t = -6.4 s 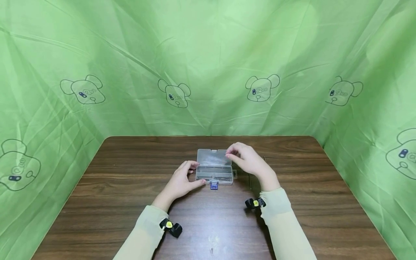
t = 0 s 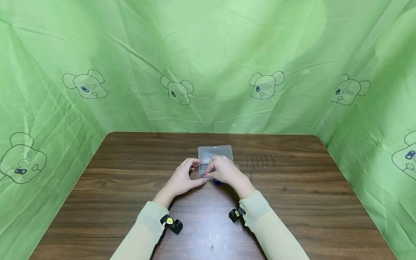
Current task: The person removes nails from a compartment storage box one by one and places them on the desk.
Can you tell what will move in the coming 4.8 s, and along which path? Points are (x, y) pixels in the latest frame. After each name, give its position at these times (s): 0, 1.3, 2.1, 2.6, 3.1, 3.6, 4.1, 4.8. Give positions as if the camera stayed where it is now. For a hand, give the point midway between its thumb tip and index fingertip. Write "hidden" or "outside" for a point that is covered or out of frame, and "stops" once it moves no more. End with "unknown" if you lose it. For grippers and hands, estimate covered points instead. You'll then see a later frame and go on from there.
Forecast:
thin metal nail: hidden (210, 161) (261, 149) (279, 152) (278, 160) stops
right hand: (204, 177) (210, 163) (260, 148) (279, 152) (278, 157) stops

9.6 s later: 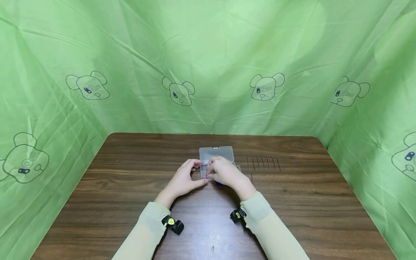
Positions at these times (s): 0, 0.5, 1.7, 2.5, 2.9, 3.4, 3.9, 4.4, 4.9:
thin metal nail: hidden hidden hidden (207, 171) (217, 156) (263, 143) (282, 151) (283, 160) (283, 162)
right hand: (207, 178) (207, 178) (207, 178) (206, 175) (218, 159) (263, 144) (283, 151) (283, 158) (283, 159)

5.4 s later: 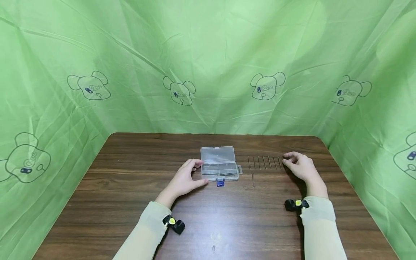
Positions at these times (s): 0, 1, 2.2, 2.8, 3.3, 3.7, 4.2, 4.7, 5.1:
right hand: (284, 158) (245, 153) (209, 175) stops

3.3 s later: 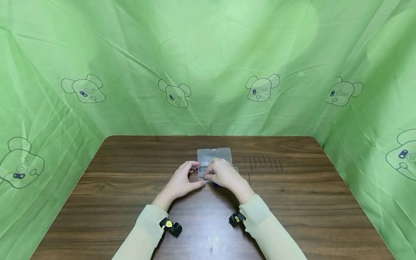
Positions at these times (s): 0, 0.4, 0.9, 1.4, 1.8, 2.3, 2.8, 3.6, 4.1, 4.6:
thin metal nail: hidden hidden hidden hidden hidden (205, 172) (206, 166) (246, 161) (253, 172) (254, 180)
right hand: (203, 178) (205, 179) (203, 179) (203, 178) (203, 178) (204, 176) (206, 168) (245, 164) (254, 173) (254, 179)

